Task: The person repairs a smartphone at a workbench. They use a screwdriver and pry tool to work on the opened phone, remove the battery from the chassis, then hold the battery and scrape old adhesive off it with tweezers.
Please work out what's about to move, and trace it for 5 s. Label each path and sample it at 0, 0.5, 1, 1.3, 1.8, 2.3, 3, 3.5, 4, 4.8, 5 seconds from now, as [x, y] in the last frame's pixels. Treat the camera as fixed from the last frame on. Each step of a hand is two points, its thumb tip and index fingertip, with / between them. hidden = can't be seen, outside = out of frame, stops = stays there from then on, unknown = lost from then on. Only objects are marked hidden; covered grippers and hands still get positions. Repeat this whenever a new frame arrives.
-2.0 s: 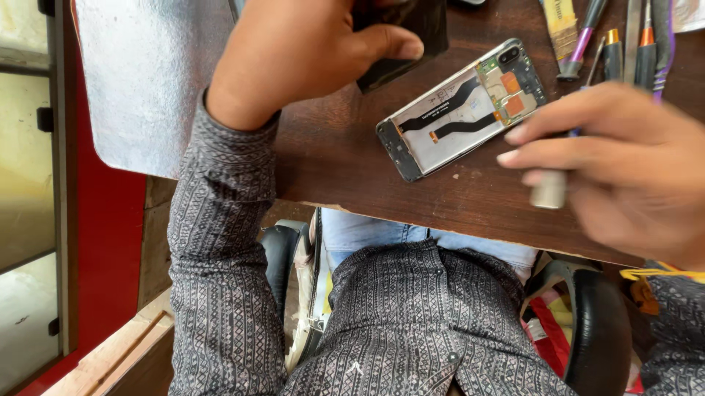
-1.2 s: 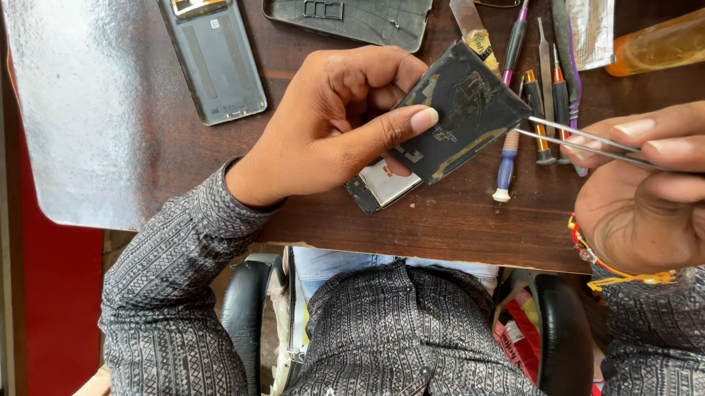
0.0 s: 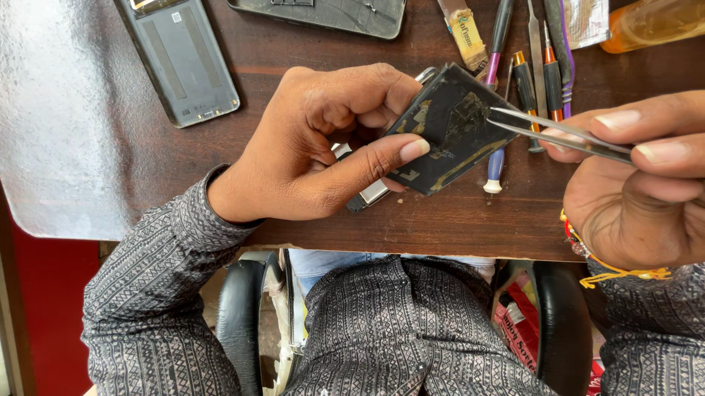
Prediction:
black phone battery: [453, 128] [443, 151] [437, 166] [434, 170] [434, 168] [434, 172] [436, 180] [436, 184] [436, 182] [444, 186] [441, 186]
metal tweezers: [600, 145] [589, 154] [596, 167] [594, 153] [591, 173] [592, 166] [596, 142] [596, 141] [594, 146] [620, 150] [612, 149]
left hand: [417, 146]/[436, 117] [417, 150]/[446, 116] [420, 155]/[451, 126] [418, 160]/[448, 130] [418, 160]/[444, 132] [419, 163]/[446, 133] [423, 174]/[452, 147] [422, 177]/[444, 155] [424, 177]/[454, 146] stops
right hand: [668, 181]/[643, 156] [659, 171]/[624, 164] [663, 168]/[632, 175] [667, 165]/[633, 164] [657, 174]/[628, 174] [658, 169]/[636, 166] [668, 151]/[625, 144] [663, 148]/[633, 147] [660, 154]/[627, 151] [681, 156]/[633, 151] [681, 159]/[631, 154]

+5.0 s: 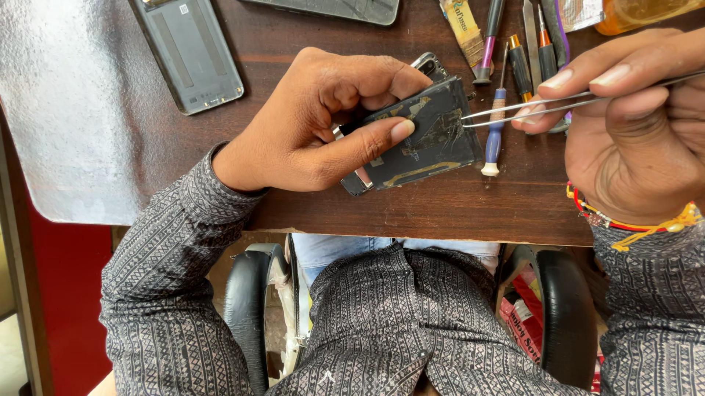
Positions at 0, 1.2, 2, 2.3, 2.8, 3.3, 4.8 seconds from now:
metal tweezers: [584, 98] [576, 101] [589, 117] [587, 129] [569, 176] [535, 195] [516, 203]
left hand: [404, 124]/[427, 98] [405, 126]/[426, 103] [406, 111]/[429, 88] [406, 110]/[433, 85] [401, 118]/[422, 95] [401, 119]/[431, 93] [405, 140]/[419, 112]
right hand: [646, 100]/[602, 102] [631, 95]/[592, 104] [611, 126]/[626, 94] [577, 127]/[617, 99] [529, 147]/[550, 148] [504, 172]/[522, 175] [478, 163]/[509, 180]

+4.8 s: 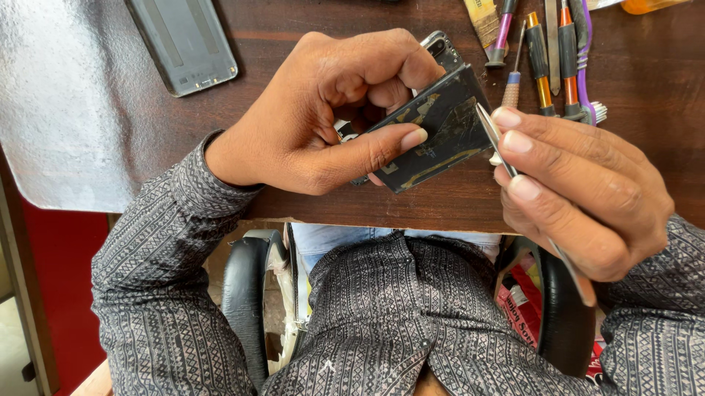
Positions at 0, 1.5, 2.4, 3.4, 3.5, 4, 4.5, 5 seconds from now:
metal tweezers: [533, 201] [596, 211] [568, 209] [566, 215] [558, 213] [552, 209] [559, 203] [578, 196]
left hand: [416, 130]/[432, 100] [424, 130]/[448, 97] [420, 128]/[450, 97] [418, 129]/[448, 97] [419, 129]/[447, 101] [427, 134]/[448, 101] [423, 128]/[441, 103] [420, 128]/[437, 100]
right hand: [492, 156]/[528, 176] [537, 162]/[578, 166] [518, 169]/[561, 177] [514, 182]/[546, 181] [502, 192]/[541, 185] [507, 181]/[541, 183] [514, 174]/[541, 175] [525, 193]/[546, 170]

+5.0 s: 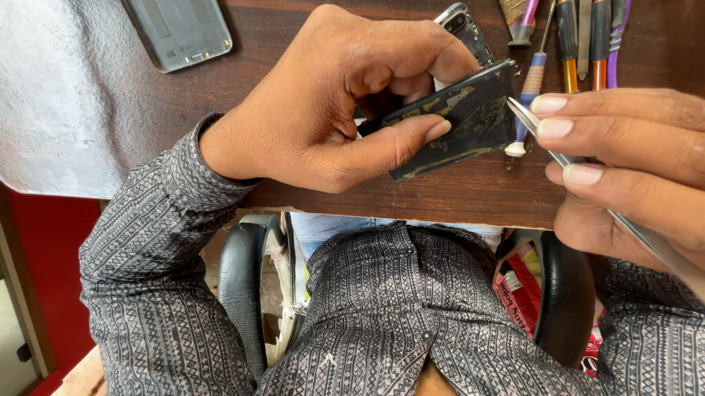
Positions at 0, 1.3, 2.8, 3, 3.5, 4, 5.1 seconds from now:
metal tweezers: [607, 201] [622, 182] [604, 174] [601, 175] [596, 189] [592, 198] [598, 183]
right hand: [544, 193]/[576, 174] [580, 176]/[617, 167] [571, 146]/[594, 146] [573, 147]/[594, 151] [555, 175]/[577, 170] [544, 200]/[579, 180] [559, 172]/[584, 162]

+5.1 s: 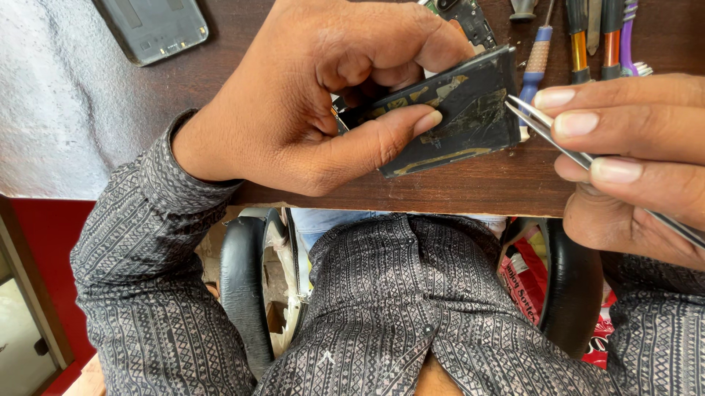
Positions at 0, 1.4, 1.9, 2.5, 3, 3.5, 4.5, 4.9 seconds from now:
metal tweezers: [613, 178] [613, 177] [612, 188] [622, 163] [612, 178] [613, 174] [606, 196] [607, 198]
left hand: [424, 112]/[453, 82] [424, 110]/[455, 72] [419, 114]/[454, 72] [429, 118]/[463, 74] [424, 114]/[458, 78] [425, 116]/[457, 80] [419, 112]/[459, 69] [416, 112]/[460, 70]
right hand: [568, 165]/[598, 157] [567, 164]/[600, 158] [565, 175]/[596, 168] [589, 144]/[635, 141] [564, 160]/[591, 157] [572, 148]/[597, 146] [551, 181]/[583, 170] [552, 178]/[584, 171]

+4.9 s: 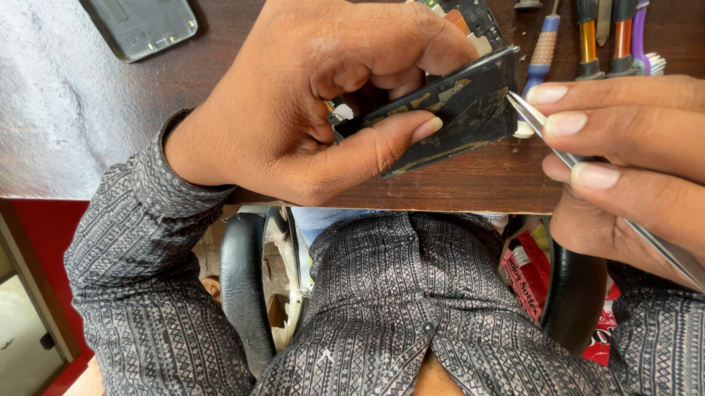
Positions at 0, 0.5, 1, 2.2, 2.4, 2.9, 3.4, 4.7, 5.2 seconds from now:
black phone battery: [446, 111] [448, 112] [443, 138] [449, 128] [448, 128] [445, 138] stops
metal tweezers: [607, 198] [607, 201] [579, 239] [596, 233] [595, 233] [590, 215] [588, 219] [589, 209] [594, 205]
left hand: [414, 113]/[458, 71] [415, 114]/[459, 76] [416, 139]/[451, 108] [419, 127]/[454, 98] [423, 127]/[459, 102] [421, 139]/[452, 118] [413, 139]/[449, 119] [409, 141]/[452, 120] [414, 138]/[450, 112]
right hand: [553, 177]/[584, 172] [551, 177]/[579, 176] [523, 224]/[550, 210] [539, 194]/[569, 202] [547, 196]/[573, 201] [539, 205]/[560, 196] [539, 205]/[561, 201] [546, 218]/[573, 201] [556, 195]/[579, 193]

